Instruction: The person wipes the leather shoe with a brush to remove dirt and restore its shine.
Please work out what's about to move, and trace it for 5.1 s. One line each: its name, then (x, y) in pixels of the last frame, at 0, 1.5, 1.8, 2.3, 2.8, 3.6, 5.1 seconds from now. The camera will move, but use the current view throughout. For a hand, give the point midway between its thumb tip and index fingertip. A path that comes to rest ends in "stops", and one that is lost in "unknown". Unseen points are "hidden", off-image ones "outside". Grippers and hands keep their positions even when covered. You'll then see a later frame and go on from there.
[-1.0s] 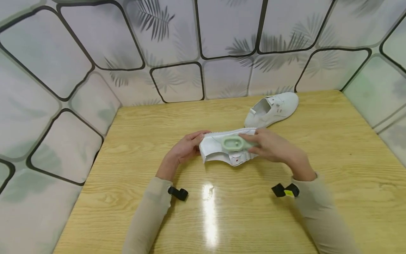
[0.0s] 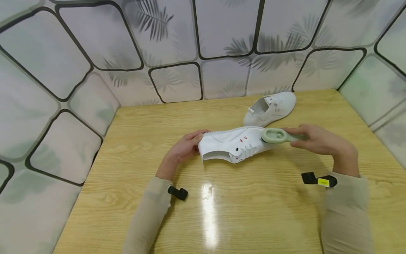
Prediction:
pale green shoe brush: (282, 136) (273, 146) (279, 141) (280, 143) (267, 126) (252, 135) (272, 131)
left hand: (205, 132) (206, 132) (205, 132) (205, 132) (205, 132) (205, 133) (201, 144)
right hand: (281, 138) (277, 144) (283, 143) (281, 142) (267, 132) (255, 137) (278, 141)

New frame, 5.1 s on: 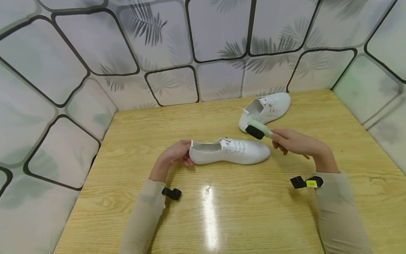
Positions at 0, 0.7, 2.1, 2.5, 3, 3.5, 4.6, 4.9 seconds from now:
white leather shoe: (230, 152) (230, 152) (229, 152) (229, 152) (229, 153) (210, 158) (173, 143) (167, 135)
pale green shoe brush: (265, 132) (286, 138) (283, 148) stops
left hand: (198, 145) (195, 151) (199, 159) (199, 159) (199, 161) (181, 173) (168, 175) (167, 166)
right hand: (272, 141) (282, 140) (278, 151) (277, 146) (265, 154) (243, 151) (180, 139) (173, 135)

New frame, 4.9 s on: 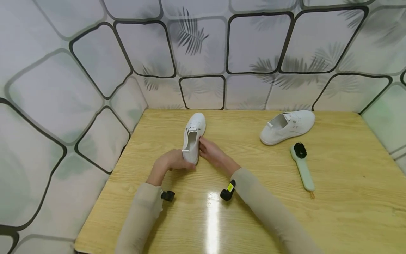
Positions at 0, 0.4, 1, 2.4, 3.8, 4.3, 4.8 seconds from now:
white leather shoe: (193, 136) (186, 130) stops
white leather shoe: (288, 126) (288, 126) (288, 126) (288, 126) (288, 126) (272, 130) (250, 139)
left hand: (191, 165) (186, 158) (184, 155) (215, 163) (266, 134) (250, 139) (227, 148)

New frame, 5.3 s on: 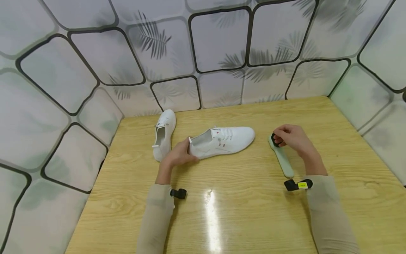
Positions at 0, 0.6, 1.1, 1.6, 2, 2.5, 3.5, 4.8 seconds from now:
pale green shoe brush: (281, 155) (281, 155) (281, 155) (281, 155) (281, 155) (280, 154) (279, 153) (231, 140)
right hand: (274, 132) (281, 131) (284, 130) (284, 133) (282, 143) (278, 154) (278, 153) (228, 137)

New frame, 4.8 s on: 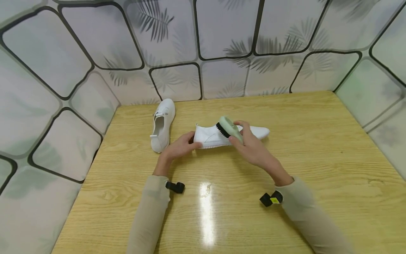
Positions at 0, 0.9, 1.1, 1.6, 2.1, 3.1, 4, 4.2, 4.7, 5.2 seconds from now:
pale green shoe brush: (235, 133) (206, 138) (212, 135) (211, 135) (210, 136) (222, 135) (224, 132) (221, 136) (227, 135) (228, 131)
right hand: (232, 130) (207, 138) (210, 137) (209, 137) (210, 138) (217, 136) (221, 134) (220, 136) (223, 135) (223, 133)

